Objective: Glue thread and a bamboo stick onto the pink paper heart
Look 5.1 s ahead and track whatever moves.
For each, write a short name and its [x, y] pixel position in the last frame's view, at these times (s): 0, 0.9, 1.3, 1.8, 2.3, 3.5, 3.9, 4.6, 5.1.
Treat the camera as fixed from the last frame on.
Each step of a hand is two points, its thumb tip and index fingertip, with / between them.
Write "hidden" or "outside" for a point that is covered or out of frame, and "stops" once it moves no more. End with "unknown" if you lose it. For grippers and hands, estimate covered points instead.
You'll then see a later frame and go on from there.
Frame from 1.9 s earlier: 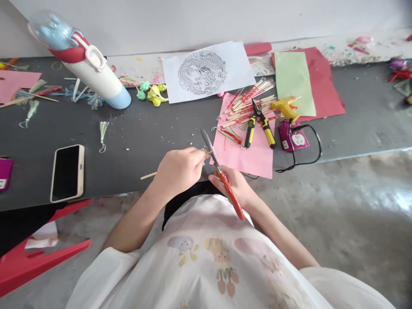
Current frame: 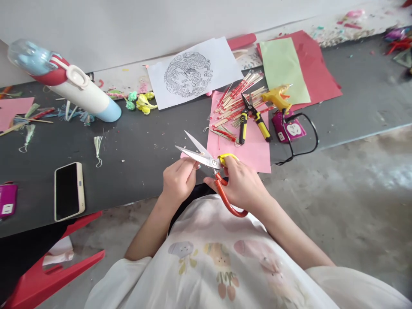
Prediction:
scissors with red and yellow handles: [218, 170] [219, 170] [220, 169] [221, 164] [220, 166] hidden [238, 151] [254, 145] [251, 146]
thin bamboo stick: hidden hidden [179, 170] [176, 166] [178, 164] [160, 147] [158, 133] [156, 126] [156, 126]
left hand: [193, 163]/[200, 167] [198, 161]/[196, 173] [199, 156]/[201, 157] [199, 154]/[199, 157] [203, 153]/[200, 158] [178, 138]/[179, 141] [180, 128]/[182, 128] [192, 125]/[195, 127] [195, 126]/[193, 130]
right hand: [206, 176]/[223, 173] [207, 176]/[222, 175] [208, 176]/[221, 177] [218, 170]/[222, 181] [212, 171]/[225, 181] unknown

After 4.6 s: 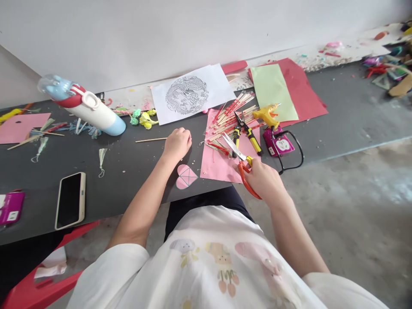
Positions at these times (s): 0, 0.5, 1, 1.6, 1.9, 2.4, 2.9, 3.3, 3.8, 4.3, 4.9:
scissors with red and yellow handles: [243, 160] [241, 160] [238, 162] [234, 159] [219, 148] [209, 139] [206, 142] stops
tiny bamboo piece: hidden [188, 147] [189, 157] [189, 161] [185, 163] [179, 165] [174, 167] [183, 180] [190, 185] [196, 188] [199, 194]
left hand: [189, 140]/[191, 141] [187, 145]/[186, 148] [190, 158]/[188, 155] [191, 161]/[188, 159] [188, 170]/[186, 169] [170, 174]/[171, 167] [173, 174]/[178, 170] [179, 181]/[184, 178] [186, 176]/[188, 178] [196, 188]/[197, 191] [200, 193]/[200, 197]
right hand: [236, 164]/[247, 172] [235, 166]/[246, 171] [235, 167]/[243, 172] [227, 164]/[239, 168] [217, 154]/[229, 153] [207, 143]/[216, 139] [207, 149]/[211, 144] [209, 151]/[214, 142] [199, 162]/[209, 172] [201, 189]/[200, 187] [202, 194]/[200, 195]

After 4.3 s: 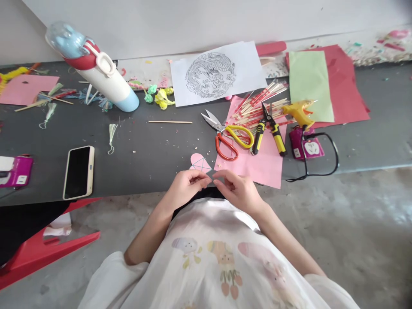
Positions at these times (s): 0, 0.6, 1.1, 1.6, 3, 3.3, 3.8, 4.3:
tiny bamboo piece: [211, 180] [213, 186] [217, 187] [217, 185] [220, 166] [221, 169] [223, 174] [226, 181]
left hand: [213, 180]/[212, 183] [215, 186]/[213, 189] [221, 188]/[218, 188] [218, 186]/[216, 186] [216, 178]/[218, 180] [215, 177]/[217, 178] [216, 178]/[219, 176] [227, 181]/[225, 180]
right hand: [217, 181]/[214, 179] [216, 186]/[213, 187] [221, 187]/[220, 188] [222, 185]/[220, 185] [226, 172]/[219, 168] [228, 169]/[222, 167] [232, 173]/[227, 171] [231, 181]/[227, 182]

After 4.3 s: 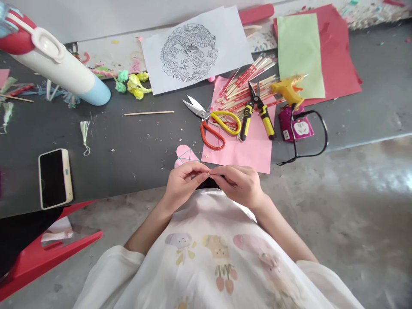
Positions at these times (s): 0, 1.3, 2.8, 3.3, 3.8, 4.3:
tiny bamboo piece: [210, 173] [210, 173] [249, 149] [248, 160] hidden hidden
left hand: [210, 174]/[210, 173] [211, 176]/[209, 176] [250, 152]/[246, 152] [258, 160]/[245, 166] [200, 174]/[199, 174] [194, 191]/[197, 192]
right hand: [215, 173]/[211, 175] [211, 173]/[210, 173] [255, 150]/[250, 151] [250, 161]/[248, 161] [238, 144]/[239, 139] [239, 123]/[248, 114]

